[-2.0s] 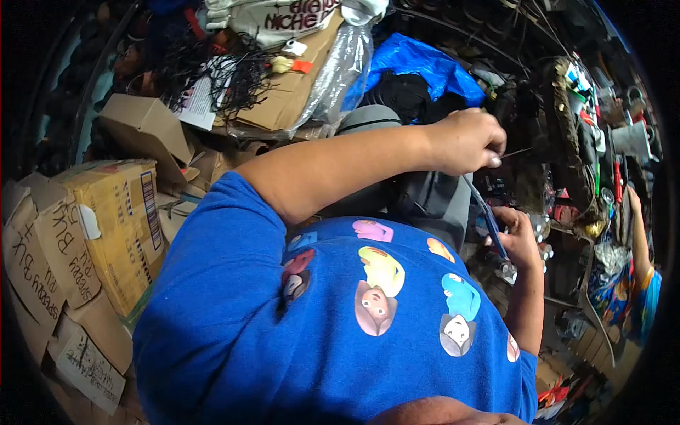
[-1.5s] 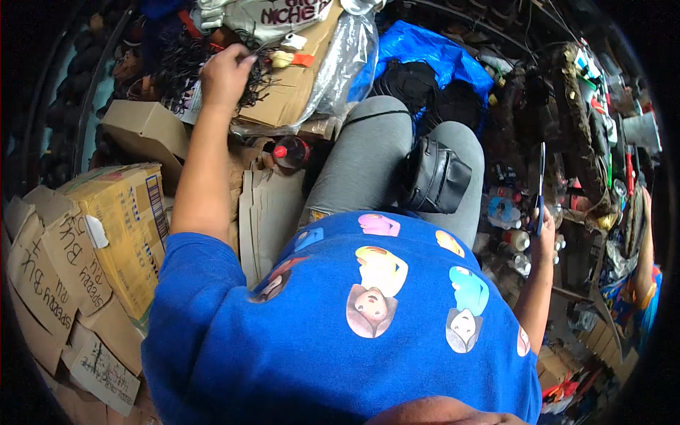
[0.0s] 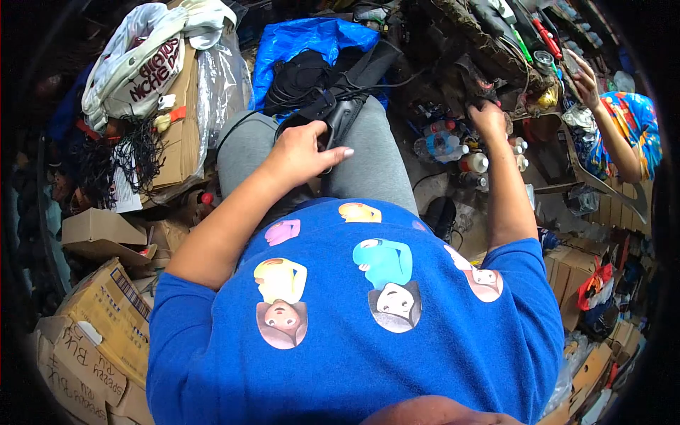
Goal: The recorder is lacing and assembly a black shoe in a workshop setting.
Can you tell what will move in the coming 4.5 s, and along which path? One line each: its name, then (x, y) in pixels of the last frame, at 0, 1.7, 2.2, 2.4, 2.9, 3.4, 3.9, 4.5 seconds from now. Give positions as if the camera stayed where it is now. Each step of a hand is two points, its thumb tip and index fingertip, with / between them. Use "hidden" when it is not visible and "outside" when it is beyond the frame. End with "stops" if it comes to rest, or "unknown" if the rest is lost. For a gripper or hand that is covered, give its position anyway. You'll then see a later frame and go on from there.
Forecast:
black leather shoe upper: (340, 104) (202, 154) (172, 144) (183, 130) (247, 89) (321, 104) (329, 151) (349, 145)
long black stitching thread with needles: (388, 85) (294, 51) (395, 49) (431, 70) (288, 88) (499, 81) (496, 101) (493, 118)
left hand: (347, 154)/(319, 146) (165, 227)/(169, 153) (159, 190)/(150, 165) (176, 167)/(164, 147) (196, 150)/(186, 145) (253, 134)/(252, 134) (295, 169)/(301, 150) (321, 173)/(317, 175)
right hand: (469, 105)/(476, 103) (326, 71)/(311, 69) (488, 91)/(477, 89) (591, 129)/(578, 124) (320, 126)/(299, 129) (620, 135)/(611, 120) (577, 161)/(572, 162) (654, 176)/(649, 163)

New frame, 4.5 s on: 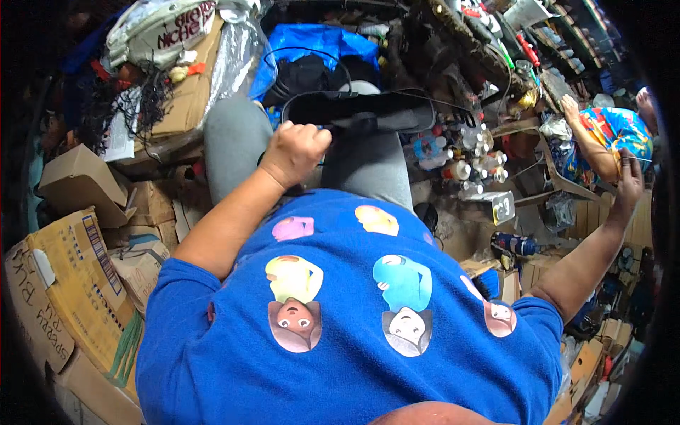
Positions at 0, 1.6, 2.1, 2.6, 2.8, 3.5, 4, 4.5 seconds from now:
black leather shoe upper: (356, 113) (349, 123) (350, 125) (352, 118) (344, 116) (333, 116) (330, 114) (328, 125)
long black stitching thread with needles: (478, 115) hidden hidden hidden hidden hidden hidden (354, 135)
left hand: (323, 143)/(318, 145) (63, 367)/(63, 359) (355, 110)/(359, 107) (349, 178)/(366, 119) (332, 170)/(345, 117) (344, 181)/(326, 125) (341, 172)/(323, 123) (345, 131)/(343, 121)
right hand: (627, 153)/(622, 145) (381, 113)/(403, 95) (384, 116)/(388, 106) (372, 117)/(379, 125) (361, 108)/(372, 118) (343, 117)/(359, 113) (334, 112)/(344, 111) (363, 136)/(364, 141)

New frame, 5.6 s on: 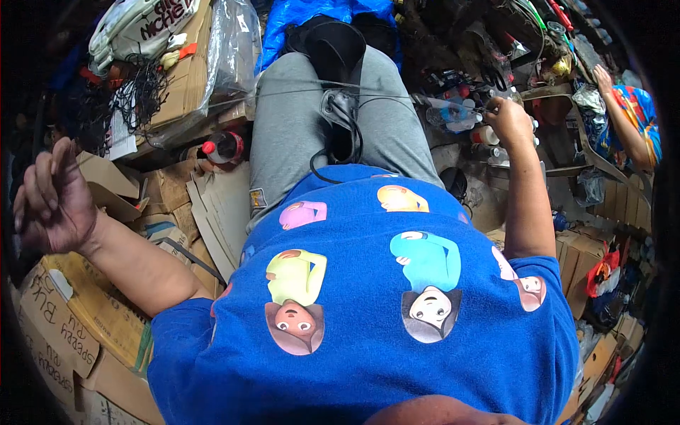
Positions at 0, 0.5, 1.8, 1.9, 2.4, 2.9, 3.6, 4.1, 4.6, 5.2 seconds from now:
long black stitching thread with needles: (377, 97) (382, 96) (384, 108) (384, 108) (358, 90) (362, 90) (362, 89) (360, 93) (360, 98) (363, 99)
left hand: (25, 235)/(26, 232) (203, 121)/(202, 106) (344, 67)/(352, 48) (346, 74)/(354, 56) (341, 76)/(354, 71) (336, 74)/(361, 72) (343, 77)/(365, 74) (348, 75)/(357, 62) (328, 116)/(339, 100) (347, 82)/(358, 78)
right hand: (487, 114)/(492, 106) (532, 127)/(528, 119) (596, 178)/(594, 155) (511, 119)/(502, 100) (373, 95)/(371, 88) (378, 91)/(371, 84) (380, 90)/(375, 83) (380, 94)/(371, 85) (385, 98)/(366, 89) (384, 102)/(375, 92)

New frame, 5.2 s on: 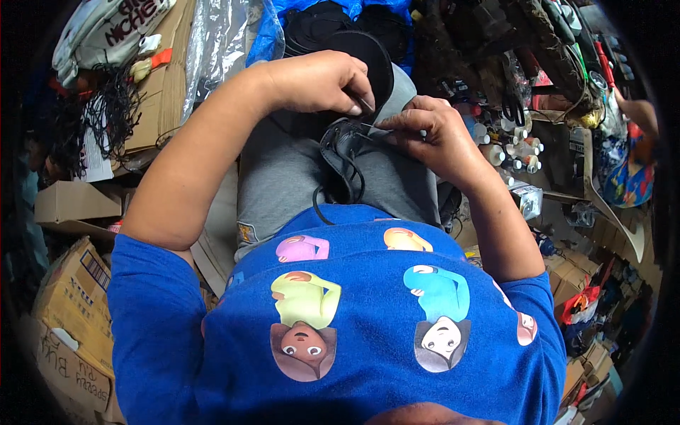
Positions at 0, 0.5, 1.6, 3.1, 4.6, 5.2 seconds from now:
long black stitching thread with needles: (370, 127) (368, 125) (369, 128) (363, 128) (361, 119) (358, 116)
left hand: (355, 112)/(368, 107) (347, 112)/(369, 113) (334, 156)/(347, 137) (306, 128)/(332, 121) (318, 123)/(342, 115) (341, 120)/(337, 111)
right hand: (395, 140)/(386, 127) (393, 135)/(384, 124) (396, 131)/(378, 122) (407, 131)/(377, 126) (387, 136)/(371, 123) (367, 124)/(370, 114)

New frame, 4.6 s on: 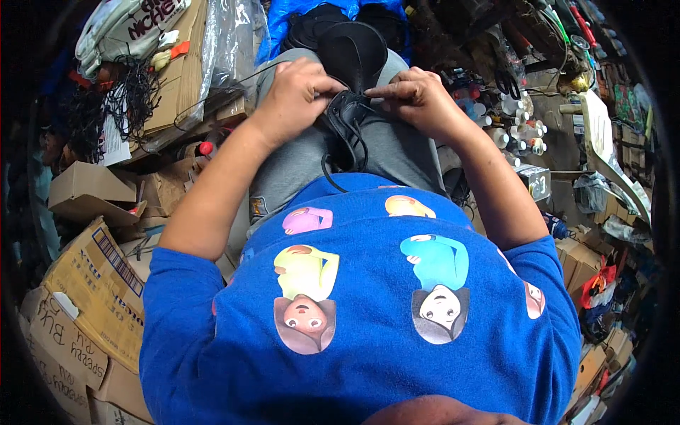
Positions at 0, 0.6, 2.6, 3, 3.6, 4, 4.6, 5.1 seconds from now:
black leather shoe upper: (350, 93) (348, 90) (349, 85) (349, 85) (349, 85) (348, 118) (350, 98) (354, 93)
long black stitching thread with needles: (361, 96) (358, 94) (390, 108) (376, 101) (343, 96) (396, 105) (397, 98) (381, 88)
left hand: (321, 99)/(342, 91) (342, 95)/(338, 89) (93, 92)/(93, 81) (55, 105)/(51, 78) (260, 100)/(256, 101) (378, 95)/(385, 73) (363, 95)/(369, 85) (362, 89)/(365, 82)
right hand: (386, 108)/(370, 96) (366, 98)/(369, 90) (471, 117)/(463, 105) (550, 178)/(554, 165) (426, 108)/(433, 114) (443, 101)/(437, 88) (428, 98)/(425, 88) (402, 95)/(398, 85)

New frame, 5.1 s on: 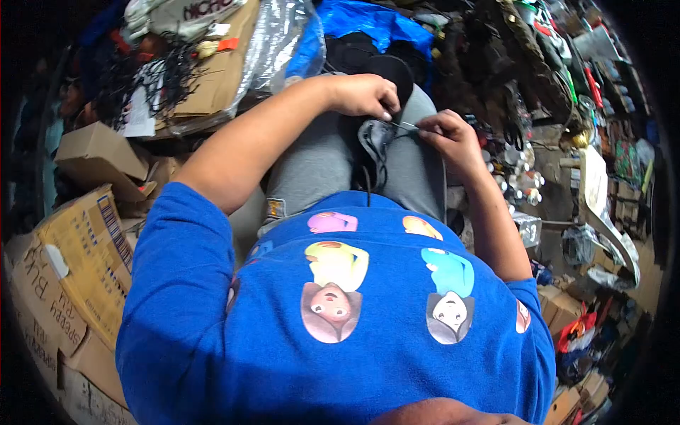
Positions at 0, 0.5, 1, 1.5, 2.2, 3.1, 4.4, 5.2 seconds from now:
clear water bottle with blue label: (470, 163) (470, 163) (470, 163) hidden hidden hidden (483, 182) (600, 214)
long black stitching thread with needles: (404, 125) (397, 129) (396, 131) (388, 127) (405, 131) (404, 136) hidden hidden
left hand: (386, 124)/(390, 117) (384, 122)/(388, 121) (381, 122)/(389, 121) (372, 121)/(389, 123) (369, 97)/(384, 75) (267, 46)/(270, 63) (462, 186)/(505, 156) unknown
right hand: (420, 136)/(419, 126) (411, 138)/(406, 128) (405, 140)/(400, 130) (411, 138)/(398, 134) (414, 122)/(409, 122) (477, 140)/(472, 165) (505, 199)/(511, 179) (560, 373)/(600, 356)

